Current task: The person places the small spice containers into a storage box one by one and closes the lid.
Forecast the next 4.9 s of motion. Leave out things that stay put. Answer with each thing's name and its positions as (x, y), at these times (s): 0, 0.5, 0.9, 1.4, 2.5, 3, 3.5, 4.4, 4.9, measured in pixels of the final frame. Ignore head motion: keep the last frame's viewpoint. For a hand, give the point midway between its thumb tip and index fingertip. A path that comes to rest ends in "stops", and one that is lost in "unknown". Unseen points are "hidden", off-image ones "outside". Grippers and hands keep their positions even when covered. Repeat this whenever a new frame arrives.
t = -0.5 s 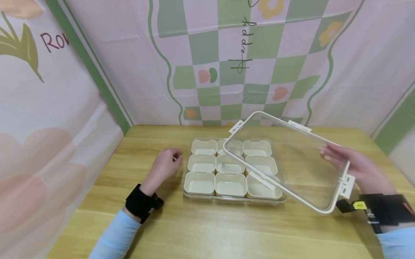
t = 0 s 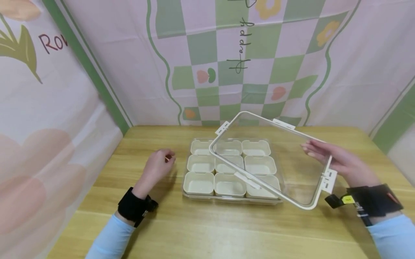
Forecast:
clear lid with white rim and latches: (270, 158) (257, 161) (247, 163) (240, 166) (233, 167) stops
left hand: (184, 157) (178, 157) (172, 157) stops

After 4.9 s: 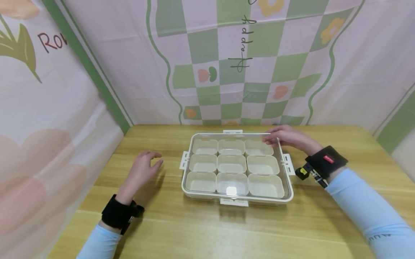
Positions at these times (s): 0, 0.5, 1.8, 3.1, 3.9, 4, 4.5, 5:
right hand: (274, 136) (275, 136) (274, 136) (275, 137) (285, 133) (289, 135) (292, 155) (292, 160)

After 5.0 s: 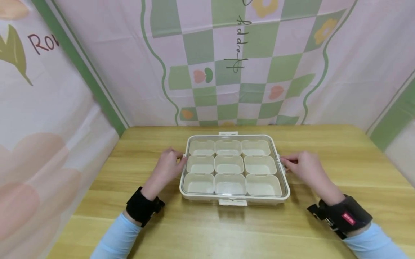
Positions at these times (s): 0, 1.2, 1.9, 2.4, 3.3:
left hand: (195, 158) (197, 158) (239, 193) (247, 201) (246, 198)
right hand: (288, 160) (285, 158) (253, 134) (239, 137) (239, 138)

